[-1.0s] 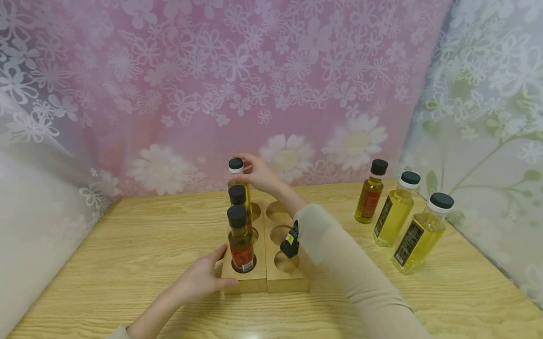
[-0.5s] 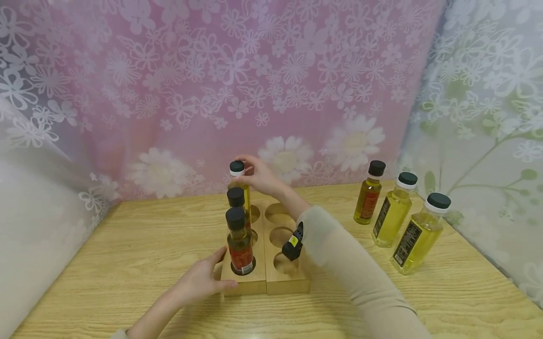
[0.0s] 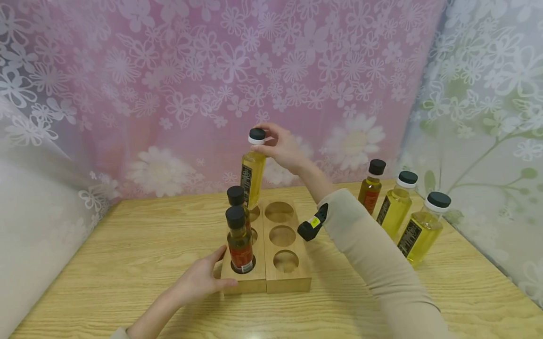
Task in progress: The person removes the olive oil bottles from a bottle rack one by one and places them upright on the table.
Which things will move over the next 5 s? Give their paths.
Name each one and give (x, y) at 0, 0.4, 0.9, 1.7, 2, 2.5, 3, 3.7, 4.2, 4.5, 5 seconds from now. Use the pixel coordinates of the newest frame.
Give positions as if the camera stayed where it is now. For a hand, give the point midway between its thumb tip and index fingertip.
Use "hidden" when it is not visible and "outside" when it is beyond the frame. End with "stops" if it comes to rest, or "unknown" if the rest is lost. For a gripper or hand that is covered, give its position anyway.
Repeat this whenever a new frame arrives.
yellow oil bottle with black label: (253, 170) (278, 169) (310, 180) (322, 193) stops
right hand: (258, 139) (286, 137) (318, 149) (328, 163) (329, 164) (335, 168) (339, 172) (317, 178) (286, 182) (268, 187) (248, 198)

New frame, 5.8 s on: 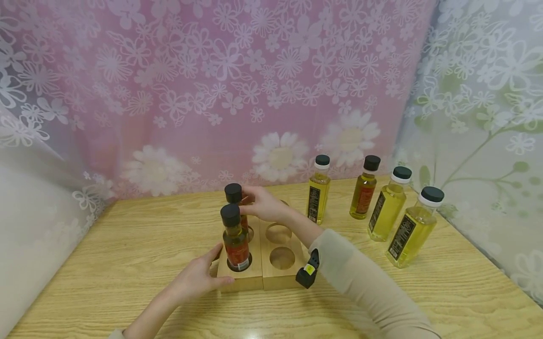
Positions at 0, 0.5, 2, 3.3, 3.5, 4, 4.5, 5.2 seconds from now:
dark oil bottle with red label: (242, 214) (244, 211) (295, 193) (325, 212) stops
right hand: (237, 202) (242, 195) (301, 171) (329, 189) (330, 190) (332, 193) (340, 194) (333, 205)

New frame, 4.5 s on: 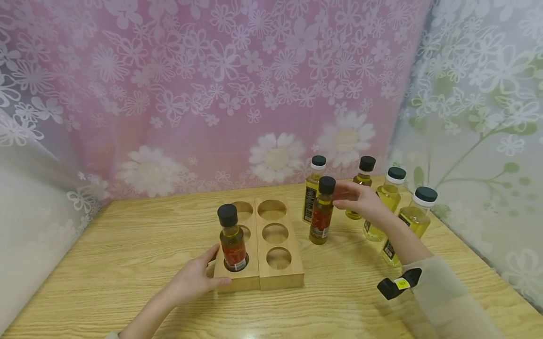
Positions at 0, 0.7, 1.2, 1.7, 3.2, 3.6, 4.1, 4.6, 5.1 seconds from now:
dark oil bottle with red label: (232, 241) (232, 241) (232, 241) (232, 241) (232, 239) (239, 230) (265, 212) (302, 209) (328, 219)
right hand: (336, 194) (329, 205) (295, 208) (266, 209) (234, 231) (243, 217) (271, 202) (308, 199) (333, 208)

